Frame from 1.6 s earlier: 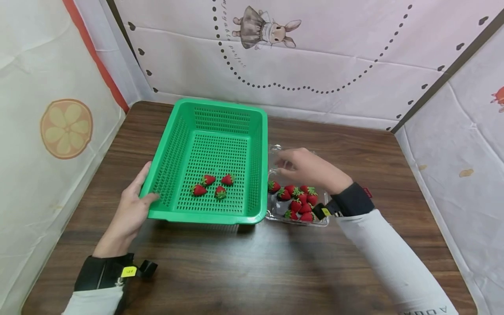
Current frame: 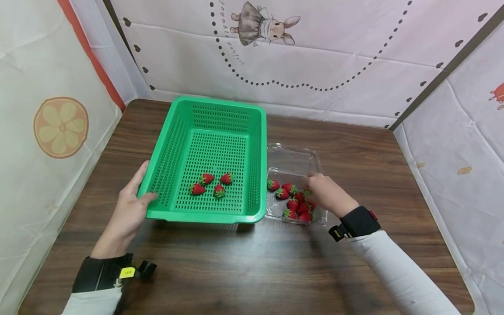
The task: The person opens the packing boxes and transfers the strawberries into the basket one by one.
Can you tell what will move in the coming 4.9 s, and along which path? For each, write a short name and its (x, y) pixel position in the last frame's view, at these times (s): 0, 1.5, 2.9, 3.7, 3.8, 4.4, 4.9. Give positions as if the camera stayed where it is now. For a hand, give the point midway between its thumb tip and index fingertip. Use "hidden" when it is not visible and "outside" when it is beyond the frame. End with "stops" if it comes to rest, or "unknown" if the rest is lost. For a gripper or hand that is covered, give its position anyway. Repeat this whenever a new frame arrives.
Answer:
red strawberry with green leaves: (307, 188) (291, 173) (234, 168) (214, 179) stops
right hand: (293, 195) (275, 179) (221, 172) (208, 180) (207, 179) (206, 173) (244, 169)

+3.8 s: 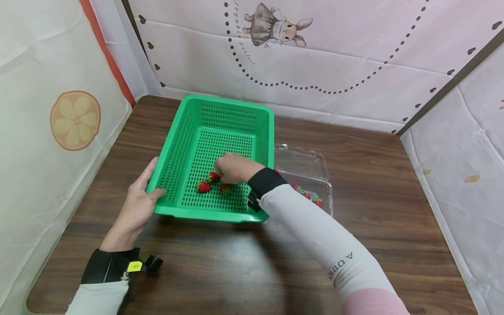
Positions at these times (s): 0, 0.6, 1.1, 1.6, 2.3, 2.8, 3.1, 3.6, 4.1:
red strawberry with green leaves: (288, 195) (288, 195) (288, 195) (288, 195) (287, 194) (287, 196) (284, 196) (286, 193) (290, 183)
right hand: (215, 177) (215, 171) (252, 168) (273, 186) (275, 196) (276, 197) (273, 200) (273, 197) (276, 188)

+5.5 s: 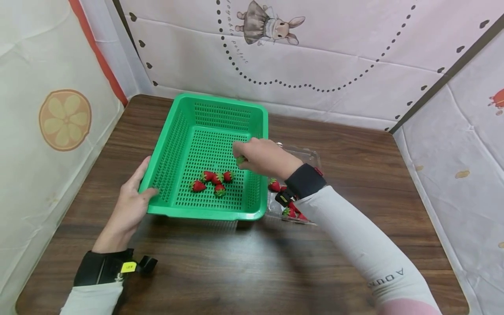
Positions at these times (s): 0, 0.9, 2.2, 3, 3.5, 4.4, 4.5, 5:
red strawberry with green leaves: (241, 160) (219, 162) (220, 169) stops
right hand: (229, 164) (205, 163) (218, 159) (267, 179) (264, 186) (268, 198) (267, 199) (268, 194)

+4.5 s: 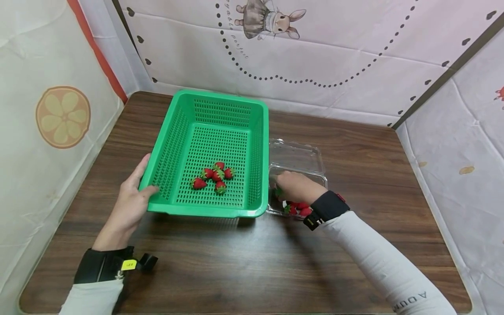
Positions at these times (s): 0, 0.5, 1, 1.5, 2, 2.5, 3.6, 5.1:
red strawberry with green leaves: (276, 191) (281, 185) (284, 174) (262, 166) (228, 163) (214, 163) (205, 162) (208, 163)
right hand: (268, 196) (268, 191) (272, 179) (252, 171) (217, 168) (203, 165) (195, 164) (276, 176)

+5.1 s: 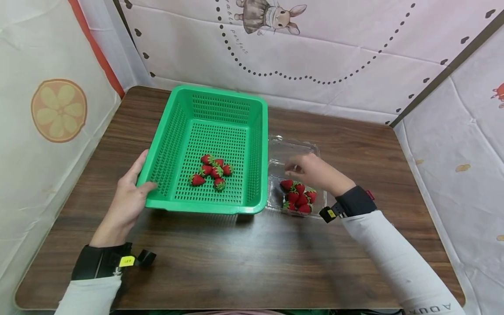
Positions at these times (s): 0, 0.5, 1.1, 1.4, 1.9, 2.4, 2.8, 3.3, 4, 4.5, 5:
red strawberry with green leaves: (287, 185) (287, 185) (280, 190) (280, 183) (274, 156) (243, 143) (228, 146) (220, 151) stops
right hand: (275, 173) (277, 185) (272, 192) (268, 188) (261, 162) (231, 149) (217, 152) (214, 152) (211, 151) (220, 143) (270, 164)

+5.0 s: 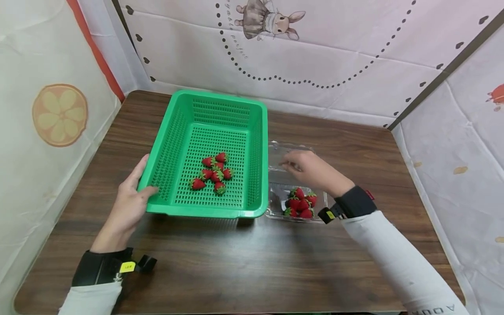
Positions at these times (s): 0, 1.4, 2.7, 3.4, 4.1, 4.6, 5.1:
red strawberry with green leaves: (298, 193) (289, 193) (270, 161) (217, 155) (194, 166) stops
right hand: (270, 167) (281, 191) (256, 165) (204, 158) (186, 166) (185, 168) (180, 162)

